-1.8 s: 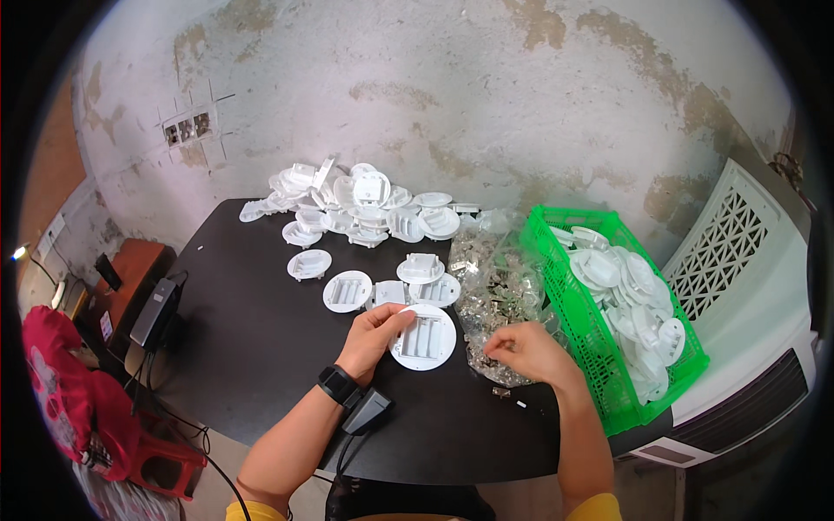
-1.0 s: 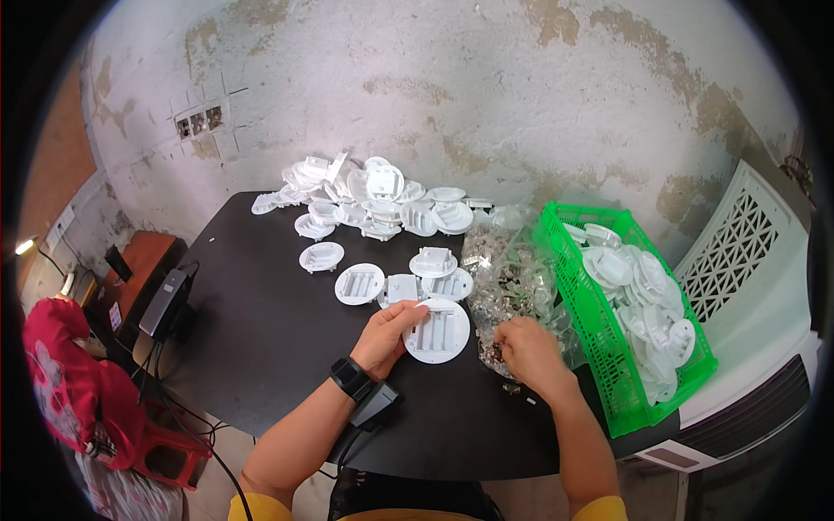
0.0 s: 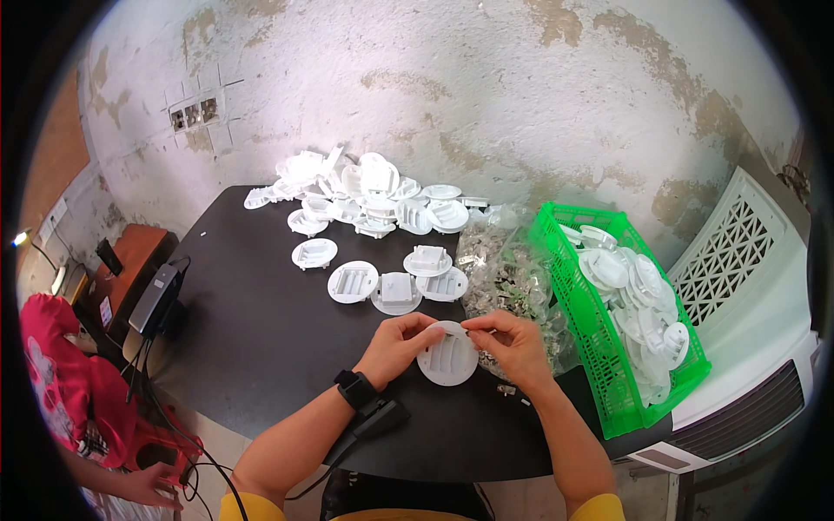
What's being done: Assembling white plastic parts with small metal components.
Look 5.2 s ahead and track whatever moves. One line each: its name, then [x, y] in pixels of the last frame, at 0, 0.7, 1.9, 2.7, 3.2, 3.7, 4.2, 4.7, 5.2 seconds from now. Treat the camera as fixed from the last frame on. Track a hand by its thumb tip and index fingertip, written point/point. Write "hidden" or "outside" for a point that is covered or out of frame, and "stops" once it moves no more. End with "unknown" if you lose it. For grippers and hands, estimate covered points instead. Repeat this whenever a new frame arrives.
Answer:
white round plastic battery holder: [447, 353] [450, 361] [435, 353] [433, 354] [438, 359] [428, 338] [470, 303] [619, 242] hidden
white round plastic battery holder: [353, 281] [353, 281] [353, 281] [353, 281] [353, 281] [353, 281] [353, 281] [352, 277] [399, 289]
left hand: [441, 331]/[444, 331] [445, 340]/[444, 341] [446, 344]/[440, 333] [443, 343]/[434, 330] [450, 350]/[444, 335] [435, 322]/[431, 318] [394, 287]/[388, 274] [363, 296]/[359, 269] [414, 316]/[391, 308]
right hand: [475, 335]/[467, 326] [473, 341]/[469, 314] [456, 342]/[456, 328] [454, 344]/[451, 330] [456, 348]/[450, 335] [460, 333]/[452, 320] [496, 314]/[496, 288] [620, 258]/[619, 248] [535, 294]/[533, 283]

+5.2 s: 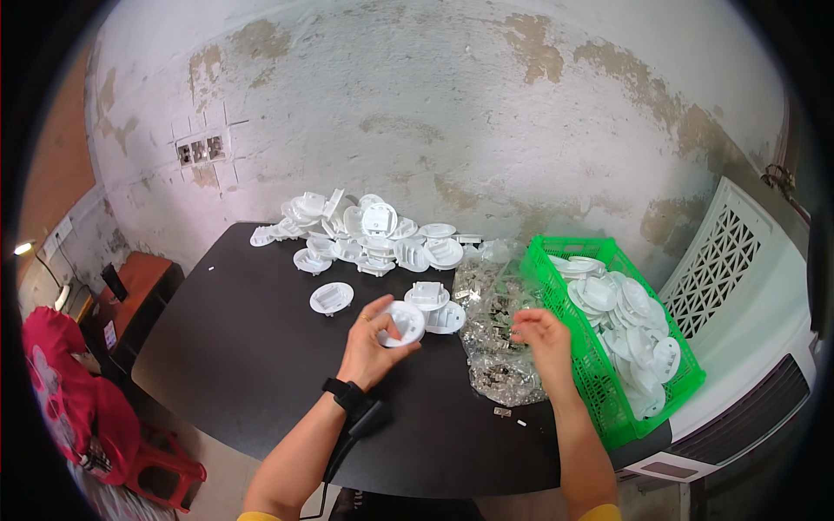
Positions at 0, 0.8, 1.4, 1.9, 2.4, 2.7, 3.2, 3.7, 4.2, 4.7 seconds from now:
white round plastic battery holder: [400, 323] [430, 367] [435, 371] [433, 389] [439, 378] [436, 380] [443, 384] [442, 380] [447, 382] [450, 382]
small metal contact clip: hidden [499, 338] [503, 338] [503, 338] [503, 341] [501, 339] [498, 336] [496, 337] [508, 324] [479, 340]
left hand: [414, 348]/[393, 341] [426, 361]/[424, 347] [428, 363]/[424, 352] [424, 380]/[427, 365] [432, 372]/[436, 360] [441, 372]/[438, 360] [441, 380]/[454, 358] [436, 376]/[447, 356] stops
right hand: [527, 323]/[524, 313] [505, 340]/[509, 337] [507, 338]/[511, 337] [513, 334]/[509, 328] [510, 337]/[513, 334] [514, 336]/[511, 328] [508, 341]/[504, 336] [503, 340]/[500, 330] [512, 327]/[515, 325] [491, 344]/[483, 333]

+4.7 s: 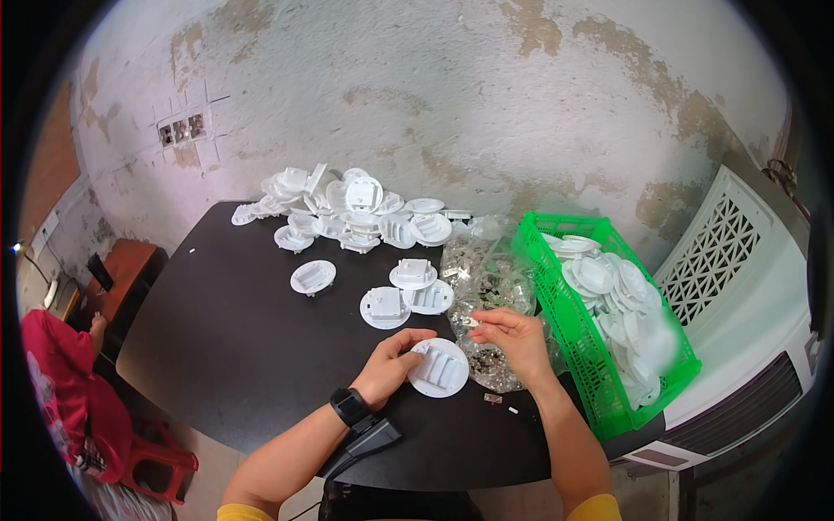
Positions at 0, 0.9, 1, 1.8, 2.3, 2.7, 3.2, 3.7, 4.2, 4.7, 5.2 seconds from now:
small metal contact clip: [469, 322] [444, 342] [444, 342] [441, 345] [436, 345] [436, 349] [436, 353] [439, 356] hidden hidden hidden
left hand: [422, 359]/[434, 336] [427, 357]/[433, 336] [426, 356]/[432, 336] [427, 357]/[432, 339] [425, 355]/[429, 341] [423, 354]/[429, 343] [430, 358]/[436, 347] [429, 360]/[436, 349] [428, 348]/[426, 335] [431, 345]/[429, 332] [431, 342]/[430, 331]
right hand: [481, 326]/[473, 314] [455, 347]/[453, 339] [455, 346]/[454, 339] [451, 350]/[451, 342] [462, 348]/[447, 344] [458, 353]/[446, 346] [452, 361]/[447, 351] [451, 360]/[448, 354] [456, 339]/[456, 324] [442, 345]/[442, 340] [443, 342]/[442, 336]

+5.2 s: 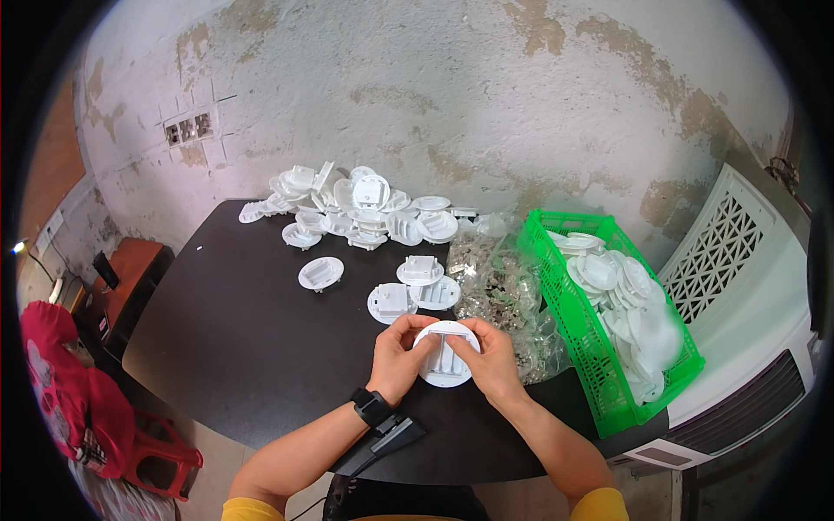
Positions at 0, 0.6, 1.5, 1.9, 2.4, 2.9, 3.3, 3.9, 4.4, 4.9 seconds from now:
white round plastic battery holder: [446, 354] [443, 353] [439, 355] [440, 358] [442, 358] [447, 357] [441, 359] [441, 359] [439, 363] [429, 351]
right hand: [450, 337]/[448, 331] [447, 337]/[447, 332] [446, 341]/[441, 337] [447, 340]/[444, 331] [452, 339]/[446, 328] [456, 336]/[449, 327] [450, 345]/[448, 331] [446, 343]/[445, 328] [451, 347]/[448, 336] [496, 310]/[496, 296]

